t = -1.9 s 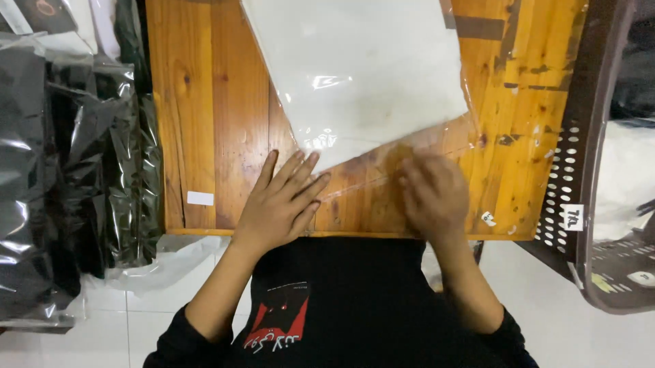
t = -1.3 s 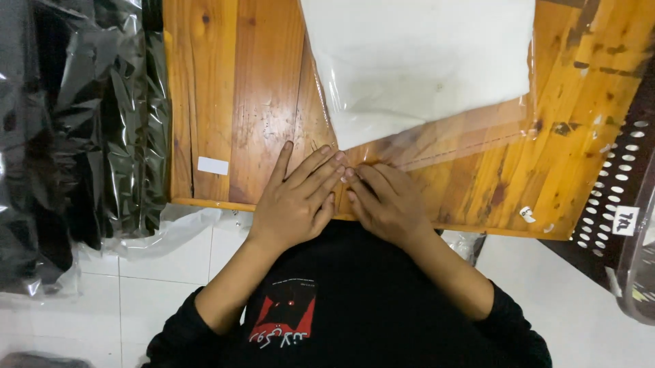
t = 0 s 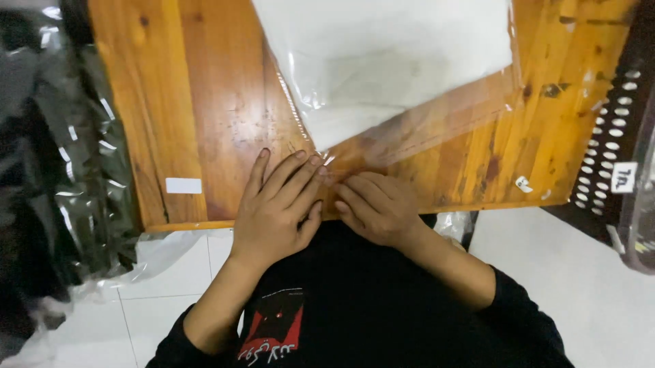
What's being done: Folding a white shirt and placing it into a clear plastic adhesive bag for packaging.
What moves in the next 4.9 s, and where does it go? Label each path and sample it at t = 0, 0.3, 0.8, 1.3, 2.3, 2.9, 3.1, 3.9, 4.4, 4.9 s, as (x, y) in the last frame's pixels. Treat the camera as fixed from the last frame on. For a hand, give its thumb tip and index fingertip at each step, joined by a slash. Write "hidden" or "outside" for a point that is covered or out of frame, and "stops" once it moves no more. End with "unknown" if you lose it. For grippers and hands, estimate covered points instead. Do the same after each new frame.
folded white shirt in clear plastic bag: (387, 56) (387, 63) (391, 61) (393, 62) (380, 40) (370, 24) (367, 25) (369, 24) (361, 21) (368, 22)
thin clear adhesive liner strip: (430, 140) (432, 139) (430, 141) (433, 140) hidden (612, 157) stops
left hand: (320, 199)/(327, 170) (321, 198)/(327, 168) (320, 202)/(322, 175) (319, 196)/(321, 176) (328, 195)/(320, 177) (274, 161)/(287, 155) (277, 159)/(291, 159) (276, 170)/(288, 172) (265, 157)/(270, 163) (271, 158)/(272, 159)
right hand: (336, 198)/(333, 182) (333, 194)/(332, 180) (334, 184)/(332, 175) (329, 183)/(329, 179) unknown

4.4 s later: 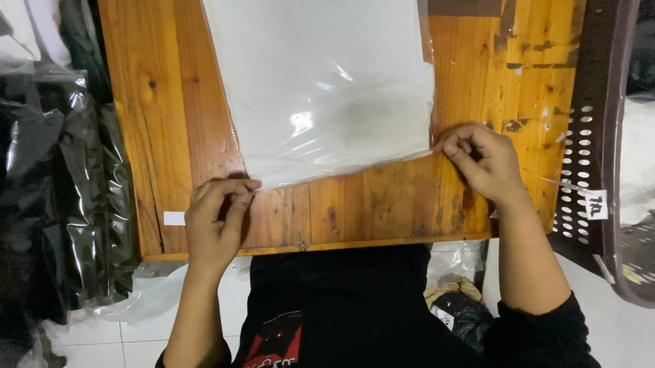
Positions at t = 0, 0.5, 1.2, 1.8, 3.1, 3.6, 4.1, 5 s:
folded white shirt in clear plastic bag: (325, 80) (329, 81) (329, 80) (330, 79) (329, 77) (328, 66) (320, 56) (296, 81)
left hand: (247, 191)/(251, 196) (252, 192)/(252, 193) (254, 184)/(250, 187) (244, 160)/(250, 169) (252, 159)/(244, 169) (250, 158)/(224, 128) (292, 138)/(238, 86) (289, 131)/(264, 41)
right hand: (444, 147)/(445, 145) (439, 150)/(441, 153) (440, 140)/(439, 137) (443, 128)/(437, 134) (437, 130)/(443, 129) (469, 104)/(471, 93) (424, 102)/(411, 58) (388, 173)/(376, 128)

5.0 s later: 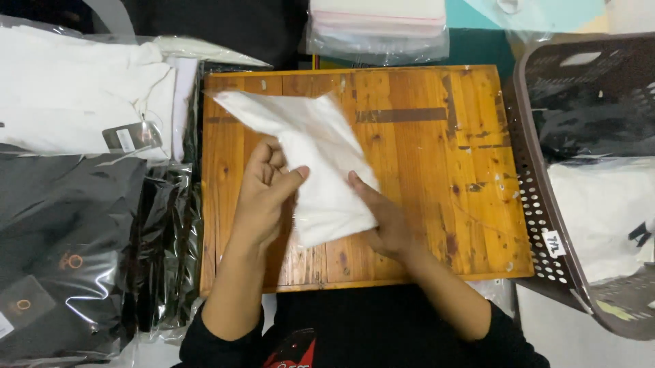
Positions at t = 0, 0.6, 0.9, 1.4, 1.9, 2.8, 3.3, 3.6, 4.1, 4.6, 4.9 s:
folded white shirt in clear plastic bag: (312, 158) (330, 175) (330, 173) (329, 170) (328, 170) (328, 171) (330, 166) stops
small white handwritten sticker: (404, 209) (404, 209) (404, 209) (404, 209) (404, 209) (404, 209) (404, 209) (404, 209) (404, 209) (401, 188) (459, 189)
left hand: (308, 180)/(296, 141) (346, 193)/(329, 148) (341, 188)/(323, 146) (338, 186)/(323, 147) (337, 185)/(323, 147) (327, 140)/(293, 107) (306, 141)/(292, 107) (291, 198)/(276, 166) (293, 200)/(273, 171) stops
right hand: (374, 214)/(361, 184) (356, 177)/(365, 140) (341, 185)/(346, 148) (339, 182)/(347, 150) (338, 181)/(346, 151) (340, 153)/(355, 120) (356, 159)/(361, 125) (356, 217)/(357, 184) (416, 225)/(420, 209) (422, 211)/(423, 212) (480, 208)/(481, 208)

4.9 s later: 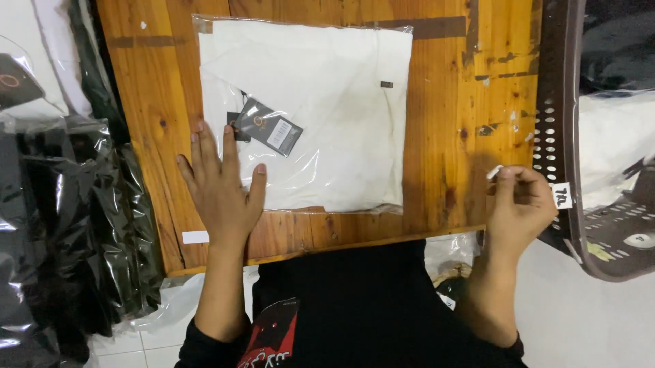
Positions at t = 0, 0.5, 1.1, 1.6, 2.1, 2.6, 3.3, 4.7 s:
folded white shirt in clear plastic bag: (305, 116) (305, 116) (305, 116) (305, 116) (305, 116) (319, 123) (249, 170) outside
small white handwritten sticker: (494, 172) (365, 177) (411, 144) (367, 124) (377, 126) (376, 127) (349, 161) hidden
left hand: (259, 164)/(228, 127) (348, 187)/(343, 155) (348, 190)/(343, 152) (347, 192)/(343, 154) (346, 192)/(345, 153) (240, 123)/(208, 111) (146, 225)/(134, 195) outside
right hand: (497, 168)/(498, 169) (350, 174)/(362, 173) (394, 138)/(409, 138) (372, 127)/(411, 104) (416, 130)/(430, 98) (400, 134)/(414, 122) (372, 138)/(370, 115) outside

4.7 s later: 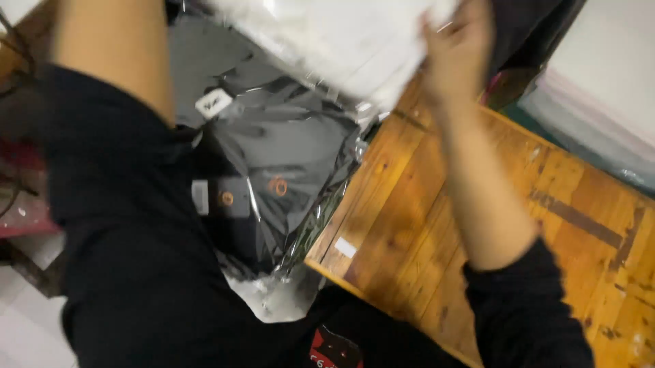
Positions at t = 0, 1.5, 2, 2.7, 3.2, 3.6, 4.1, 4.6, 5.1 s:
folded white shirt in clear plastic bag: (343, 31) (321, 41) (316, 34) (318, 43) (321, 45) (316, 44) (337, 38) (337, 38) hidden
small white handwritten sticker: hidden (361, 62) (353, 55) (354, 59) (355, 63) (354, 60) (370, 51) (370, 51) hidden
left hand: (258, 1)/outside (239, 55)/(214, 43) (259, 25)/outside (268, 40)/outside (272, 45)/outside (269, 43)/outside (345, 45)/(340, 7) (422, 283)/(444, 242) (537, 310)/(557, 269)
right hand: (425, 14)/(445, 6) (349, 130)/(335, 104) (351, 114)/(362, 77) (349, 119)/(354, 85) (351, 121)/(357, 87) (354, 119)/(362, 86) (494, 231)/(503, 201) (571, 344)/(601, 325) outside

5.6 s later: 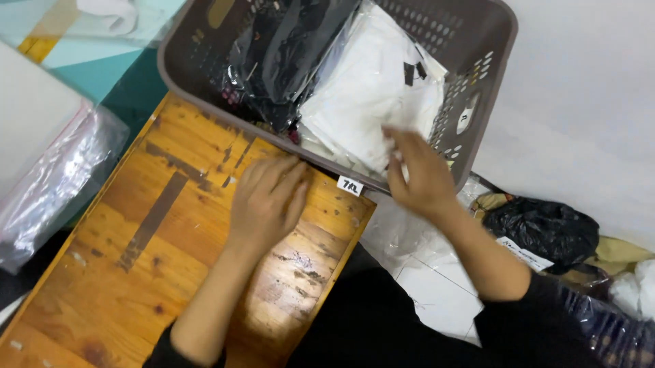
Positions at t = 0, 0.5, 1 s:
white shirt with black tags: (374, 92) (381, 84) (383, 64)
left hand: (308, 186)/(307, 167) (324, 129)/(340, 119) (350, 93)/(357, 92)
right hand: (391, 159)/(383, 132) (366, 162)/(373, 159) (405, 102)/(407, 110)

